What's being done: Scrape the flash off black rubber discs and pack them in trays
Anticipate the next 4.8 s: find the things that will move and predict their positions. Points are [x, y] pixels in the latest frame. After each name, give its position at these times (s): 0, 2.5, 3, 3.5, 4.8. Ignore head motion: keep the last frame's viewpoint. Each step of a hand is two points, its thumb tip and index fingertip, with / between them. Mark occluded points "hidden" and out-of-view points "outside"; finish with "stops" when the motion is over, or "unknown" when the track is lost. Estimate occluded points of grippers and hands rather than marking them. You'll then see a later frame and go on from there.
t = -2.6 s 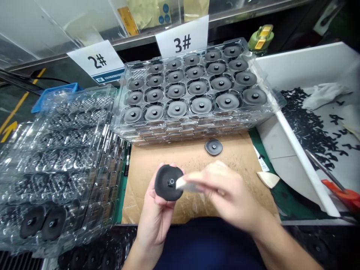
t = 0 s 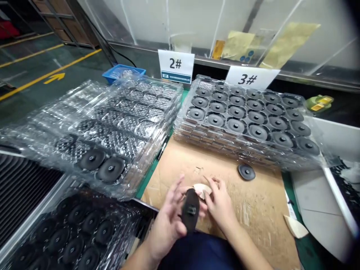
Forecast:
black oval rubber disc: [191, 210] [206, 82] stops
white wedge-shaped pad: [202, 190] hidden [196, 184] stops
left hand: [183, 227]/[181, 177] [212, 66]/[208, 68] unknown

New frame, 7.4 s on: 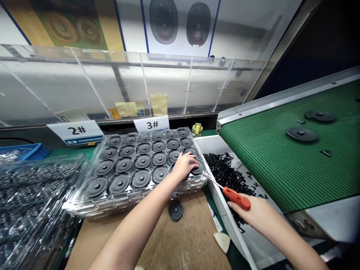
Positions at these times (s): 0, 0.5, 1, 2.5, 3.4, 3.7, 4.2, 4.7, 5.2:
red air blow gun: [237, 198] [224, 174] [230, 179] [213, 158] [219, 163] [219, 164] [222, 163] [203, 142] [200, 142]
left hand: [199, 166]/[198, 160] [192, 156]/[192, 149] [194, 154]/[194, 150] [186, 143]/[185, 137] [190, 150]/[191, 146] [189, 149]/[189, 145] [191, 141]/[191, 136] [180, 135]/[181, 131] [175, 138]/[176, 133]
right hand: [231, 201]/[229, 201] [219, 179]/[222, 186] [224, 183]/[227, 191] [210, 161]/[213, 166] [214, 167]/[217, 171] [215, 168]/[218, 174] [217, 167]/[218, 171] [200, 147]/[204, 150] [198, 148]/[202, 150]

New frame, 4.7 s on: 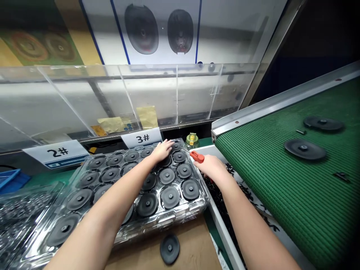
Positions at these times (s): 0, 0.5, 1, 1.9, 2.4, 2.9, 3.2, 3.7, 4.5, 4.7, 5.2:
red air blow gun: [197, 157] [194, 157] [187, 159] [191, 180] [193, 190] [188, 203] [200, 201] [212, 224] [205, 239] [193, 237] [195, 240]
left hand: [173, 149]/[173, 143] [167, 153]/[168, 146] [160, 158]/[162, 151] [160, 177]/[165, 166] unknown
right hand: [194, 163]/[200, 165] [192, 164]/[197, 166] [186, 166]/[191, 166] [188, 190]/[196, 193] [191, 200]/[198, 200] [184, 215]/[191, 218] [197, 212]/[202, 216] [207, 234]/[214, 240] [201, 250]/[211, 261] [190, 251]/[198, 259] [191, 251]/[199, 260]

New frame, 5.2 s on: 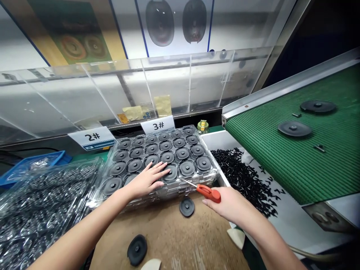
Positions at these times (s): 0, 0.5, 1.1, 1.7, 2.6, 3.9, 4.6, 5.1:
red air blow gun: [209, 193] [197, 174] [191, 154] [188, 142] [177, 156] [165, 186] [161, 171] [162, 173]
right hand: [206, 198]/[212, 205] [195, 181]/[199, 184] [188, 161]/[195, 162] [184, 149]/[192, 150] [175, 164]/[183, 164] [162, 197]/[171, 197] [157, 181]/[166, 181] [159, 182]/[167, 182]

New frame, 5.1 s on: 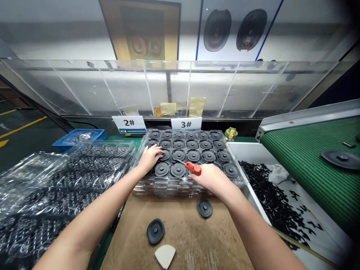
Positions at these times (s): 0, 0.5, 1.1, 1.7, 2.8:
red air blow gun: [193, 168] [198, 159] [201, 151] [184, 146] [172, 166]
left hand: [163, 156]/[163, 151] [164, 152]/[164, 147] [168, 144]/[167, 138] [151, 145]/[151, 139] [146, 162]/[149, 153]
right hand: [190, 175]/[196, 178] [194, 164]/[200, 169] [198, 157]/[203, 161] [182, 154]/[187, 156] [171, 174]/[178, 174]

